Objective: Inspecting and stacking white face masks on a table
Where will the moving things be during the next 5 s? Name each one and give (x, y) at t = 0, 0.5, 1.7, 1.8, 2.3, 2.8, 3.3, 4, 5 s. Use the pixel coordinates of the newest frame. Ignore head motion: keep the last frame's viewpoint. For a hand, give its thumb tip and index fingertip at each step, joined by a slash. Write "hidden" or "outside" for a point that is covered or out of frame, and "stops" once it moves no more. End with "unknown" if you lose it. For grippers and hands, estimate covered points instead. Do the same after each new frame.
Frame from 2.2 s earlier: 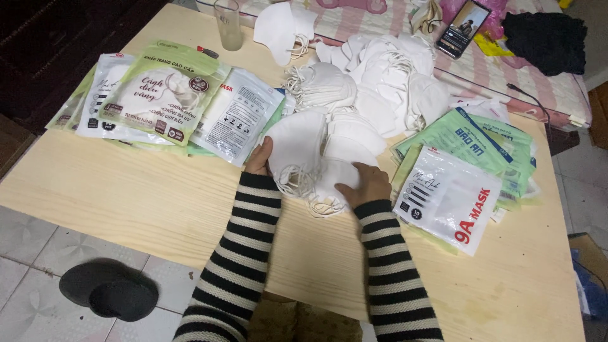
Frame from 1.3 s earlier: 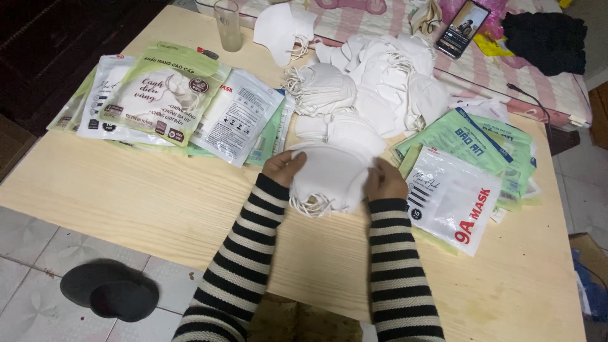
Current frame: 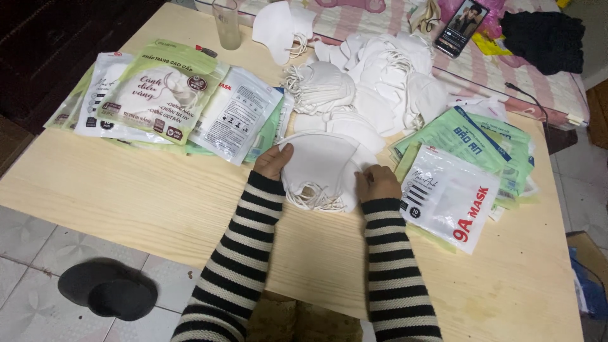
stack of white face masks: (318, 169) (319, 175) (303, 160) (299, 155) (304, 158) (326, 183) (320, 187) (329, 186) (329, 182)
small bunch of white face masks: hidden hidden (345, 180) (342, 181) (362, 162) (399, 153) (361, 179) hidden hidden
left hand: (294, 142)/(296, 139) (301, 150)/(303, 149) (279, 137)/(289, 137) (273, 135)/(286, 133) (278, 138)/(289, 137) (313, 158)/(313, 149) (309, 161)/(318, 156) (314, 157)/(315, 153) (315, 153)/(319, 151)
right hand: (360, 173)/(368, 175) (425, 159)/(427, 165) (352, 173)/(365, 164) (349, 180)/(366, 164) (381, 161)/(390, 158) (423, 157)/(428, 155) (379, 167)/(383, 160) (358, 165)/(362, 164) (364, 159)/(362, 163)

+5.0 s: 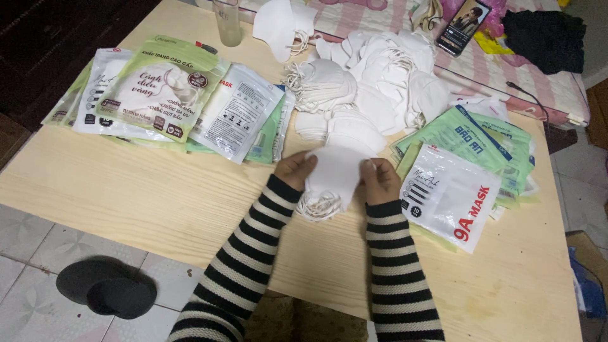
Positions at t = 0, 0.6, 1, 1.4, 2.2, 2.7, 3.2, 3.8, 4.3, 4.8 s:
stack of white face masks: (331, 182) (325, 178) (326, 179) (318, 184) (329, 180) (331, 179) (297, 143) (295, 144) (297, 146) (300, 148)
bunch of white face masks: hidden hidden hidden hidden hidden hidden (327, 189) (324, 188) (323, 189) (355, 157)
left hand: (317, 154)/(320, 151) (294, 147)/(297, 142) (301, 150)/(306, 145) (304, 151)/(309, 145) (308, 153)/(312, 149) (306, 147)/(312, 144) (271, 135)/(275, 127) stops
right hand: (365, 160)/(364, 163) (366, 166)/(372, 162) (423, 159)/(431, 159) (393, 157)/(400, 156) (363, 161)/(370, 161) (372, 159)/(378, 159) (339, 177)/(356, 166) (332, 189)/(353, 160) (327, 191)/(339, 164) (369, 165)/(384, 148)

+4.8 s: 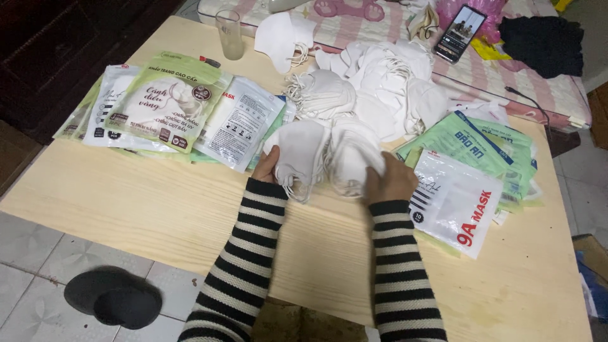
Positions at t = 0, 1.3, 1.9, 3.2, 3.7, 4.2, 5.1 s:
stack of white face masks: (300, 156) (333, 191) (318, 187) (329, 193) (325, 190) (332, 195) (332, 193)
white face mask: hidden hidden hidden hidden (386, 162) (337, 191) hidden
left hand: (274, 146)/(279, 136) (312, 164)/(316, 163) (308, 162)/(313, 162) (315, 167)/(321, 166) (314, 167)/(320, 168) (316, 166)/(322, 167) (319, 173)/(321, 171)
right hand: (369, 171)/(383, 154) (360, 180)/(365, 166) (368, 169)/(376, 160) (369, 174)/(382, 170) (411, 160)/(419, 163) (353, 178)/(359, 174) (371, 178)/(391, 164)

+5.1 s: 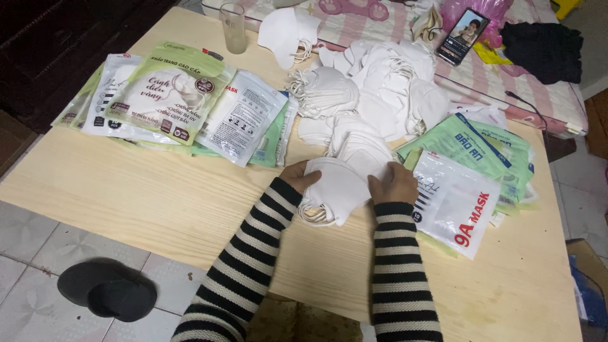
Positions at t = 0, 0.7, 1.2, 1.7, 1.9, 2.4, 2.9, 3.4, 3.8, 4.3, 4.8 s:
white face mask: hidden hidden hidden (397, 159) (363, 183) (336, 190) hidden hidden hidden hidden hidden
white face mask: hidden hidden hidden hidden hidden hidden hidden (385, 165) (368, 175) (335, 193) hidden
left hand: (320, 170)/(322, 168) (319, 170)/(322, 168) (318, 170)/(321, 167) (318, 169)/(319, 167) (319, 168)/(322, 165) (322, 170)/(324, 167) (323, 171)/(323, 167) (321, 170)/(321, 166) (321, 169)/(321, 163) (326, 173)/(327, 167) (316, 176)/(312, 142)
right hand: (371, 177)/(391, 164) (372, 177)/(383, 167) (377, 171)/(384, 169) (424, 165)/(429, 167) (377, 170)/(383, 165) (352, 178)/(356, 175) (366, 177)/(386, 162) (406, 164)/(411, 165) (382, 168)/(389, 167) (342, 186)/(348, 182) (372, 178)/(394, 158)

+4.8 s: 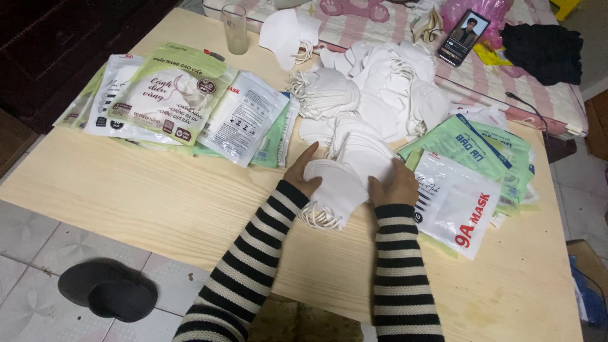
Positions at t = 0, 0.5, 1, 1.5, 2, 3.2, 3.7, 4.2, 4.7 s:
white face mask: hidden hidden (397, 165) (383, 171) (341, 184) hidden hidden hidden hidden
white face mask: hidden hidden hidden hidden hidden (367, 178) (338, 189) hidden hidden
left hand: (317, 176)/(313, 143) (318, 177)/(329, 171) (316, 176)/(325, 168) (317, 173)/(323, 165) (319, 166)/(322, 166) (323, 161)/(322, 164) (326, 170)/(325, 169) stops
right hand: (372, 179)/(395, 159) (385, 172)/(389, 168) (434, 171)/(437, 174) (419, 162)/(424, 164) (358, 170)/(369, 162) (379, 171)/(394, 165) (370, 169)/(375, 168) (375, 172)/(383, 170) (390, 169)/(396, 164)

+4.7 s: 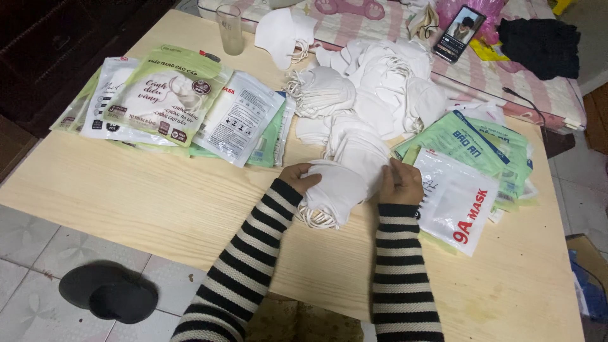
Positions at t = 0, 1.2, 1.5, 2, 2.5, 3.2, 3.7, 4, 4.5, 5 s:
white face mask: hidden (385, 160) (400, 159) (335, 186) hidden hidden hidden hidden hidden hidden
left hand: (321, 173)/(319, 167) (320, 176)/(327, 168) (314, 178)/(324, 170) (319, 166)/(318, 168) (318, 168)/(314, 169) (316, 167)/(316, 164) (316, 162)/(317, 155) (316, 164)/(319, 161) (315, 167)/(319, 166) (315, 168)/(319, 167)
right hand: (387, 167)/(393, 161) (416, 163)/(419, 165) (435, 165)/(438, 168) (358, 169)/(362, 167) (377, 172)/(390, 164) (377, 171)/(387, 164) (390, 163)/(389, 163) (377, 169)/(386, 163) (369, 176)/(386, 159) (373, 173)/(391, 159)

